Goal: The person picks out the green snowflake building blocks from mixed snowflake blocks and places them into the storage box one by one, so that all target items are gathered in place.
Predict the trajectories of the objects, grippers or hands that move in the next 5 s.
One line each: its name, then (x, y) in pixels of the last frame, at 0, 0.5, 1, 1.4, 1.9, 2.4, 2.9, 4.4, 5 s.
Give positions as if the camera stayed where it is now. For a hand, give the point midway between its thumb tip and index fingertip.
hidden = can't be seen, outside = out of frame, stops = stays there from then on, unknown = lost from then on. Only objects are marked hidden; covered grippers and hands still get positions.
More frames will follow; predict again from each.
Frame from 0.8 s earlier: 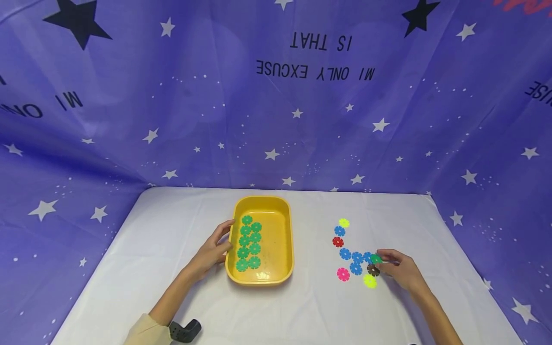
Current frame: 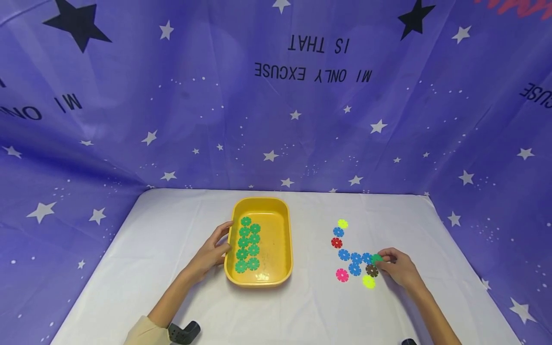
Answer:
green snowflake block: (376, 260) (376, 252) (346, 234) (310, 223) (277, 216) (260, 217) (254, 217) stops
right hand: (378, 262) (377, 251) (349, 231) (311, 220) (277, 214) (259, 214) (254, 214) stops

